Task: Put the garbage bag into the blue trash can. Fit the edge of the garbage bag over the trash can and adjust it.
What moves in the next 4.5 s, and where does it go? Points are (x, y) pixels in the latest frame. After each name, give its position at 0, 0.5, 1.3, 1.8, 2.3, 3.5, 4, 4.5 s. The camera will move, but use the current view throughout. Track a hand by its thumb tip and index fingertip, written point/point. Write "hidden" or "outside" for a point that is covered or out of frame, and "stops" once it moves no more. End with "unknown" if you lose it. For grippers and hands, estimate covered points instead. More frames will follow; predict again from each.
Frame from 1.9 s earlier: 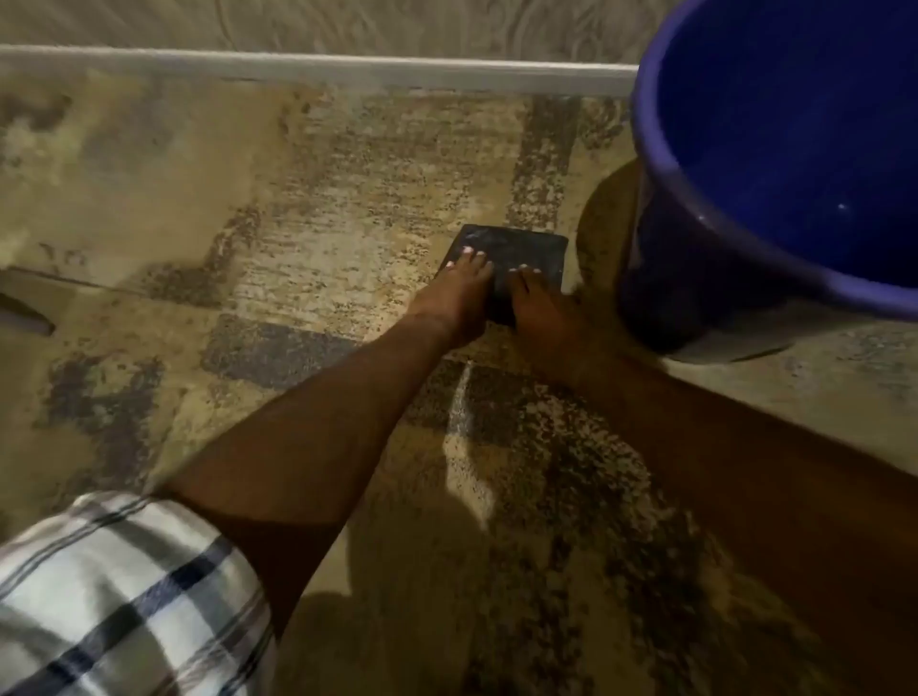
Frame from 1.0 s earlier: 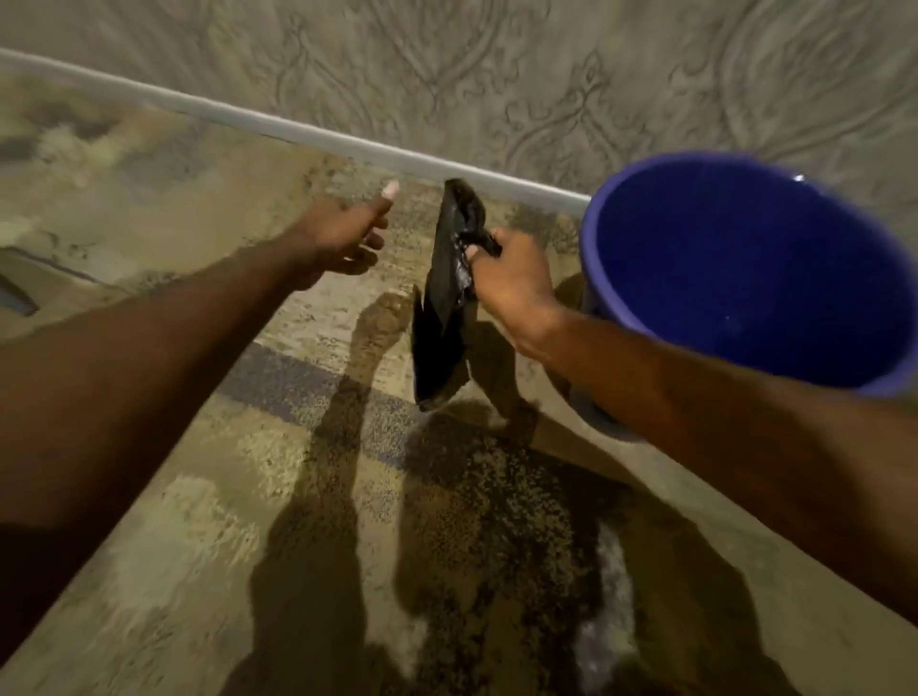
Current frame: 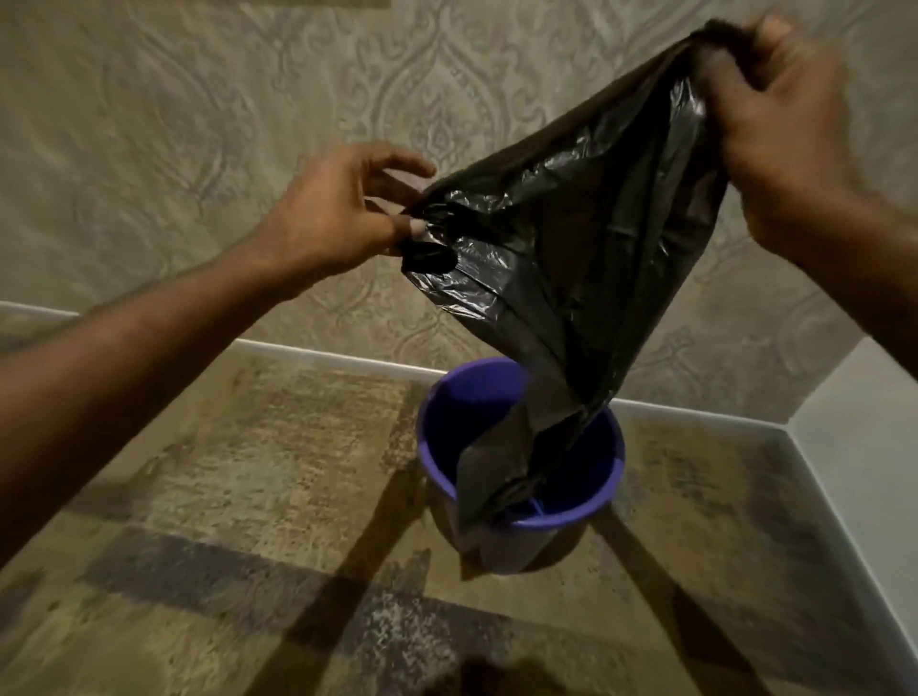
black garbage bag: (574, 265) (573, 269) (534, 403) (558, 448) (531, 479) (523, 424) (519, 421) (524, 442)
left hand: (417, 223)/(432, 170) (417, 156)/(433, 157) (433, 274)/(445, 276) (475, 322)/(478, 336) (424, 370)/(413, 393) (465, 364)/(467, 394) (449, 362)/(461, 397) (446, 370)/(458, 398)
right hand: (704, 48)/(686, 47) (769, 158)/(748, 109) (672, 575)/(632, 492) (556, 417)/(560, 418) (590, 419)/(574, 386) (621, 424)/(612, 406) (585, 458)/(564, 436) (574, 546)/(561, 546)

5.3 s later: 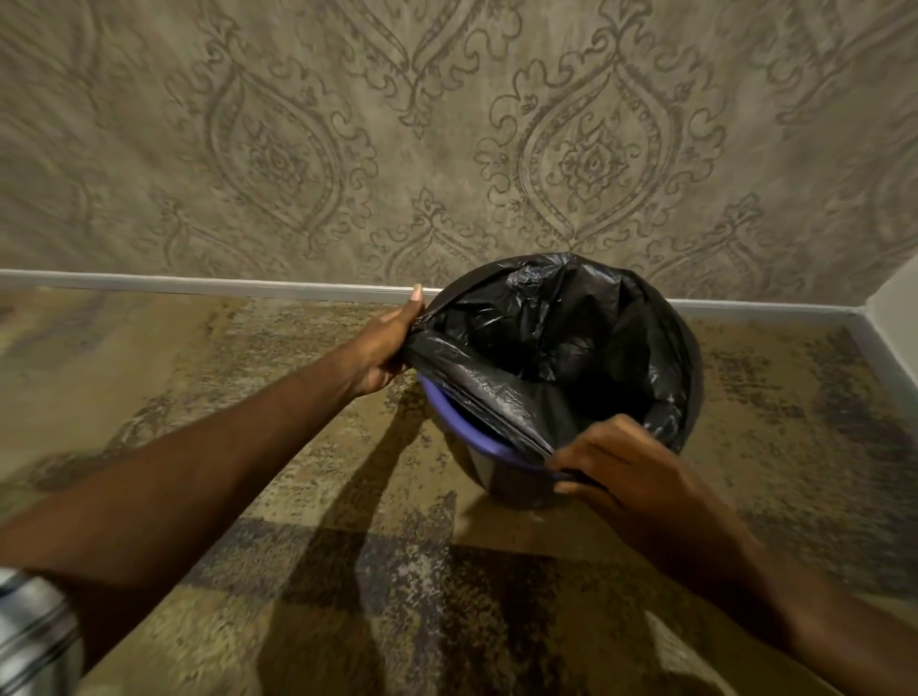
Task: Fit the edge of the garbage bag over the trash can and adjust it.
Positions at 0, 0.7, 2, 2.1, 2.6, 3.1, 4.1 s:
black garbage bag: (556, 359) (552, 369) (546, 370) (547, 372) (553, 371) (552, 374) outside
blue plastic trash can: (545, 387) (545, 387) (545, 387) (545, 387) (545, 387) (555, 392) outside
left hand: (426, 289)/(447, 315) (398, 277)/(444, 327) (479, 280)/(460, 287) (483, 286)/(469, 290) (452, 304)/(447, 301) (442, 344)/(446, 330) (743, 224)/(760, 217)
right hand: (564, 483)/(549, 472) (569, 540)/(520, 502) (695, 346)/(682, 339) (692, 360)/(679, 350) (698, 342)/(699, 348) (653, 392)/(674, 382) outside

